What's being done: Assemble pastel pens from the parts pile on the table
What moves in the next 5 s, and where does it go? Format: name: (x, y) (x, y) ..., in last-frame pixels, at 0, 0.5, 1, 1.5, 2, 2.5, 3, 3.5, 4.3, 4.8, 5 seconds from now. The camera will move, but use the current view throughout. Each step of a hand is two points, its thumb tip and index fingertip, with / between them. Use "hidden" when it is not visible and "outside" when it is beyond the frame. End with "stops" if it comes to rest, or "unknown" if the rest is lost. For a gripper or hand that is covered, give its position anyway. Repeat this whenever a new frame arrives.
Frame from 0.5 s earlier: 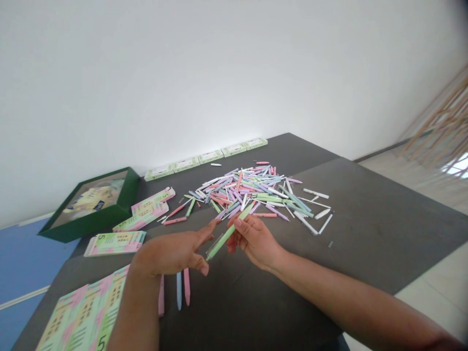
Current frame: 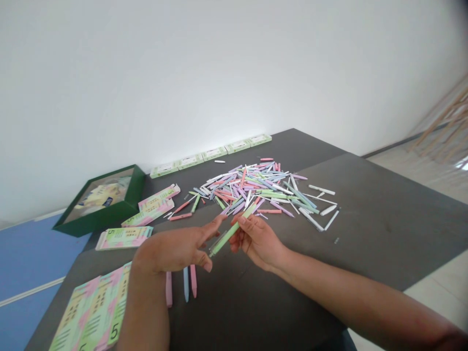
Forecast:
green pen upper barrel with clip: (247, 213) (253, 209) (244, 194) (269, 192) (269, 197) (269, 199) (270, 198) (268, 199) (230, 225) (226, 242) (225, 249)
green tapered pen lower barrel: (222, 242) (269, 214) (253, 218) (261, 221) (261, 229) (260, 229) (260, 229) (260, 230) (248, 236) (240, 239) (237, 241)
left hand: (218, 266)/(224, 217) (212, 245)/(212, 216) (224, 255)/(226, 225) (231, 261)/(235, 239) (229, 267)/(235, 248) (228, 269)/(236, 252) unknown
right hand: (242, 216)/(236, 222) (258, 211)/(243, 207) (248, 209)/(241, 195) (272, 179)/(269, 204) (270, 182)/(273, 204) (270, 182)/(274, 204) (271, 182)/(274, 204) (270, 183)/(272, 204) (241, 230)/(229, 227) (229, 262)/(226, 251) (234, 247)/(235, 237)

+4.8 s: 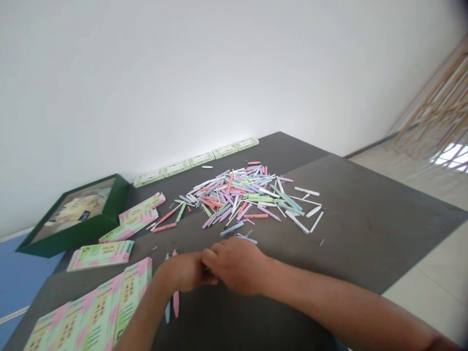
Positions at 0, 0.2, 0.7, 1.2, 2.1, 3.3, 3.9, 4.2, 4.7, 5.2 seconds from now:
green pen upper barrel with clip: (209, 254) (208, 261) (202, 260) (197, 260) (197, 258) (198, 259) (197, 260) (197, 260) (190, 258) (191, 259)
green tapered pen lower barrel: (224, 249) (221, 251) (219, 249) (218, 247) (219, 242) (217, 247) (216, 249) (221, 242) (232, 221) (228, 228)
right hand: (212, 275)/(209, 263) (216, 259)/(218, 247) (218, 239)/(238, 258) (220, 231)/(234, 256) (219, 247)/(226, 248) (219, 243)/(223, 251) (218, 242)/(226, 254) (226, 244)/(223, 241) (235, 223)/(233, 220) (225, 246)/(223, 245)

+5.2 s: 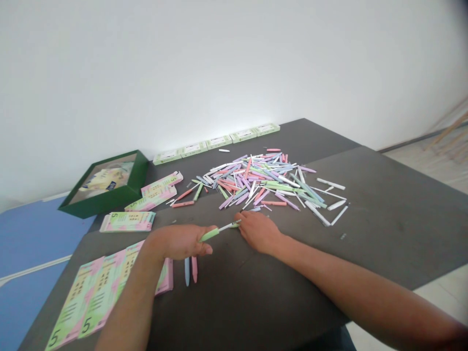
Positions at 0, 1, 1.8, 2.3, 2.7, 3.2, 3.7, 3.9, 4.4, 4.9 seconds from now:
green pen upper barrel with clip: (210, 234) (206, 233) (220, 238) (219, 232) (221, 224) (226, 221) (235, 213) (239, 206) (272, 178) (270, 180)
green tapered pen lower barrel: (247, 210) (239, 221) hidden hidden hidden hidden (230, 221) (231, 221) (236, 221) (236, 221)
thin white ink refill: (225, 227) (238, 214) hidden hidden hidden (219, 227) (221, 228) (226, 226) stops
left hand: (213, 252)/(215, 247) (209, 250)/(214, 234) (224, 253)/(225, 256) (211, 245)/(210, 217) (211, 247)/(210, 217) (212, 248)/(215, 220) (212, 254)/(213, 228) (211, 255)/(218, 231) (210, 262)/(218, 243) (210, 263)/(218, 245)
right hand: (241, 228)/(238, 226) (252, 210)/(250, 213) (219, 238)/(222, 236) (230, 233)/(226, 229) (230, 230)/(224, 229) (231, 224)/(224, 229) (235, 215)/(235, 222) (239, 209)/(239, 215) (274, 176)/(271, 182) (271, 178)/(271, 182)

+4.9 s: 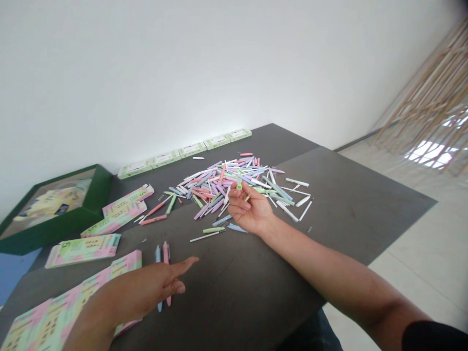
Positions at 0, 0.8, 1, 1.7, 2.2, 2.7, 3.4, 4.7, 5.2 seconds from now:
green pen upper barrel with clip: (239, 186) (211, 243) (211, 245) (201, 254) (191, 275) (203, 265) (186, 265) (184, 267) (187, 261)
left hand: (183, 282)/(194, 260) (181, 289)/(195, 265) (181, 290)/(195, 266) (181, 282)/(189, 260) (194, 290)/(205, 258) unknown
right hand: (241, 184)/(239, 188) (215, 253)/(213, 248) (215, 253)/(215, 248) (211, 255)/(211, 251) (203, 283)/(191, 257) (195, 276)/(194, 259) (212, 244)/(205, 232) (210, 239)/(208, 231) (218, 237)/(210, 228)

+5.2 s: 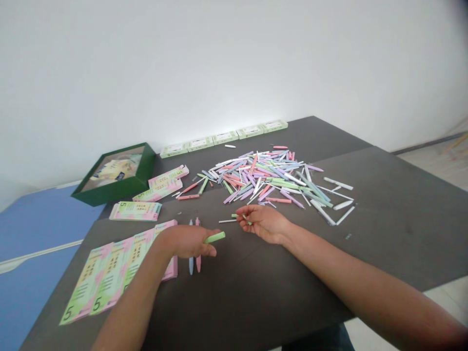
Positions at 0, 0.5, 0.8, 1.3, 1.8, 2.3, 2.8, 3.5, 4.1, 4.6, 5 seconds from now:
small green pen clicker plunger: (246, 219) (259, 206) (258, 207) (255, 210) (255, 210) (254, 212) (256, 207) (250, 205) (229, 234) stops
left hand: (214, 254)/(219, 237) (215, 254)/(214, 254) (216, 254)/(215, 254) (215, 254)/(214, 255) (215, 256)/(212, 258) (215, 256)/(212, 259) (216, 258)/(211, 260) (216, 257)/(209, 262) (214, 255)/(215, 257) (218, 258)/(216, 260) (216, 259)/(212, 263)
right hand: (247, 223)/(239, 213) (258, 204)/(253, 194) (256, 205)/(254, 202) (257, 215)/(250, 202) (255, 211)/(251, 198) (255, 214)/(248, 203) (258, 213)/(254, 199) (251, 208)/(248, 203) (233, 237)/(225, 233) (232, 245)/(218, 228) (241, 237)/(231, 232)

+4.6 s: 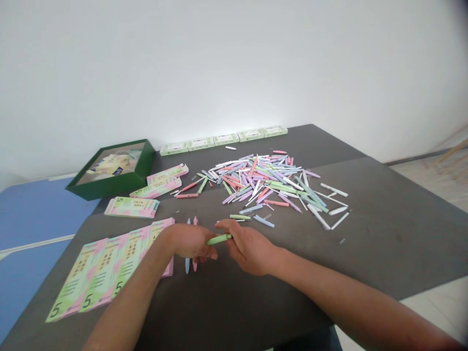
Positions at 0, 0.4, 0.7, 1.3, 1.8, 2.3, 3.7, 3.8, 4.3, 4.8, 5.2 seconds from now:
green pen upper barrel with clip: (217, 239) (217, 240) (217, 242) (211, 236) (206, 232) (205, 232) (211, 240) (211, 240) stops
thin white ink refill: (230, 220) (230, 220) (230, 220) (230, 220) (230, 220) (226, 221) (221, 239) (218, 241) (222, 242) (222, 244) (226, 241)
left hand: (215, 257)/(213, 260) (213, 258)/(209, 262) (215, 260)/(210, 264) (208, 253)/(209, 254) (205, 249)/(198, 256) (204, 250)/(207, 245) (205, 258)/(207, 257) (205, 259)/(207, 257) (205, 259)/(209, 254) (206, 262)/(213, 254) (206, 262)/(210, 258)
right hand: (231, 245)/(217, 228) (240, 237)/(230, 231) (231, 238)/(226, 238) (270, 187)/(266, 189) (242, 222)/(241, 218) (241, 222)/(241, 217) (243, 236)/(232, 236) (239, 238)/(230, 238) (238, 244)/(226, 240) (232, 243)/(218, 232) (233, 256)/(220, 229)

